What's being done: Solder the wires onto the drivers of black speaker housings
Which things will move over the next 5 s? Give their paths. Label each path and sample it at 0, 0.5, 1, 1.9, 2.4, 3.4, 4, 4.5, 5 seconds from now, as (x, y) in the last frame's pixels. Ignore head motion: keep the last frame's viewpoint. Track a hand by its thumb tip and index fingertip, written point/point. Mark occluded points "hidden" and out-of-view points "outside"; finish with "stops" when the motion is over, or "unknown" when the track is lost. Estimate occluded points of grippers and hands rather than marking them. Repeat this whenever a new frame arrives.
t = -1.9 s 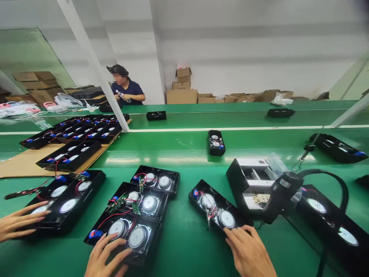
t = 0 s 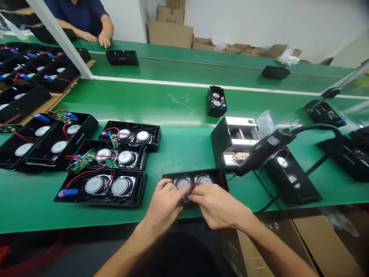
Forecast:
black speaker housing with two drivers: (195, 185) (193, 174) (189, 173) (189, 173) (197, 176) (192, 184) stops
black corded electric screwdriver: (262, 152) (262, 152) (262, 152) (262, 152) (262, 152) (323, 147) (344, 151) (364, 157) (307, 198)
left hand: (178, 199)/(190, 187) (185, 183)/(183, 167) (183, 180)/(182, 165) (183, 181)/(183, 166) (183, 191)/(183, 177) (181, 192)/(182, 194) stops
right hand: (200, 204)/(190, 203) (191, 182)/(185, 175) (187, 179)/(185, 172) (189, 181)/(187, 175) (195, 185)/(191, 177) (272, 140)/(285, 139) (281, 142)/(298, 139) (294, 150)/(314, 143) (239, 188)/(255, 178)

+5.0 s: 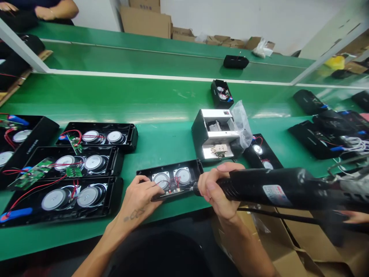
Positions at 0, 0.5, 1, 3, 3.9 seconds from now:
black speaker housing with two drivers: (171, 179) (170, 180) (172, 179) (157, 181) (157, 97)
black corded electric screwdriver: (262, 189) (249, 196) (334, 160) (268, 198) (235, 144)
left hand: (159, 191)/(161, 195) (159, 192)/(162, 196) (159, 191)/(160, 194) (156, 195)/(155, 196) (44, 162)/(38, 146)
right hand: (208, 183)/(221, 171) (194, 188)/(207, 181) (251, 147)/(273, 140) (200, 190)/(211, 176) (153, 181)/(157, 165)

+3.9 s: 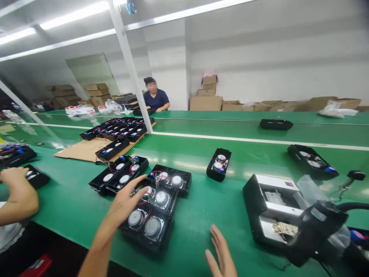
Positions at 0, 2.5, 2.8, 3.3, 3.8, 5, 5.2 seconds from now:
black speaker housing with two drivers: (170, 179) (202, 185) (202, 187) (195, 181) (194, 182) (201, 184) (206, 182)
left hand: (150, 188)/(148, 177) (189, 193)/(192, 188) (191, 196)/(190, 191) (189, 187)/(184, 181) (189, 186)/(186, 180) (188, 192)/(189, 191) (192, 190)/(194, 189)
right hand: (201, 236)/(205, 218) (199, 189)/(194, 189) (197, 193)/(192, 190) (194, 186)/(190, 180) (192, 187)/(190, 181) (281, 214)/(296, 209) (304, 226)/(323, 229)

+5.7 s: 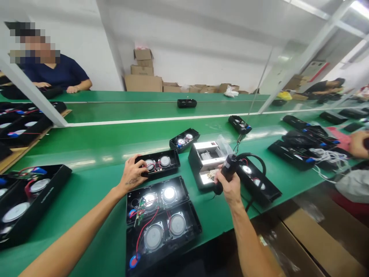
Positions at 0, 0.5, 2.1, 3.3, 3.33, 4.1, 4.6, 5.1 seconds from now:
black speaker housing with two drivers: (157, 165) (159, 163) (141, 161) (155, 161) (155, 161) (151, 158) stops
black corded electric screwdriver: (227, 172) (244, 161) (162, 154) (240, 162) (239, 162) (185, 148) (182, 150) (180, 153)
left hand: (146, 175)/(148, 174) (147, 174)/(149, 172) (151, 173)/(152, 170) (155, 173)/(152, 171) (156, 174)/(152, 172) (158, 173)/(161, 168) stops
right hand: (218, 171)/(221, 168) (222, 159)/(229, 160) (139, 158)/(147, 155) (219, 161)/(226, 159) (217, 162)/(224, 159) (167, 147)/(173, 145) (165, 150)/(171, 148) (160, 153)/(168, 153)

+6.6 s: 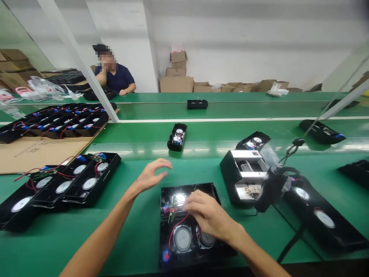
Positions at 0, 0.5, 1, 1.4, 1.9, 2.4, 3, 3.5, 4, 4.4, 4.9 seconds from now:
black speaker housing with two drivers: (189, 199) (189, 194) (186, 166) (186, 165) (187, 165) (187, 165) (187, 165) (187, 166) (186, 168) stops
left hand: (166, 171)/(171, 168) (163, 207)/(166, 193) (173, 180)/(173, 165) (183, 169)/(181, 162) (173, 169)/(182, 161) (176, 164)/(180, 163) (178, 164)/(179, 160) (179, 179)/(184, 173) (180, 176)/(182, 164) stops
right hand: (192, 209)/(183, 214) (177, 197)/(168, 192) (187, 165)/(184, 164) (191, 161)/(186, 153) (192, 164)/(187, 167) (190, 166)/(185, 168) (191, 166)/(186, 169) (193, 173)/(186, 176) (187, 174)/(181, 169) (187, 175)/(181, 170) (183, 175)/(181, 170)

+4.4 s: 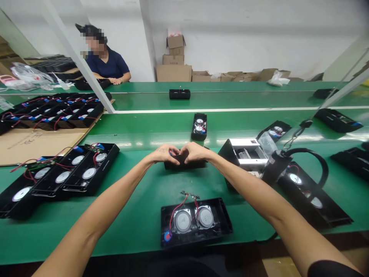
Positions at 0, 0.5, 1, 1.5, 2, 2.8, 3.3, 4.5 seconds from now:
black speaker housing with two drivers: (186, 158) (185, 158) (186, 158) (188, 158) (189, 163) (193, 163) stops
black corded electric screwdriver: (276, 170) (276, 170) (276, 170) (276, 170) (276, 170) (352, 187) (304, 172) (231, 163)
left hand: (179, 165)/(180, 156) (179, 164)/(180, 155) (179, 163)/(179, 155) (179, 164)/(180, 157) (179, 175)/(183, 171) (182, 173)/(188, 172) stops
right hand: (186, 163)/(180, 159) (182, 164)/(180, 159) (182, 165)/(181, 160) (181, 166)/(180, 160) (242, 178)/(246, 168) (299, 167)/(313, 168) (264, 164)/(270, 159) (208, 159)/(214, 161)

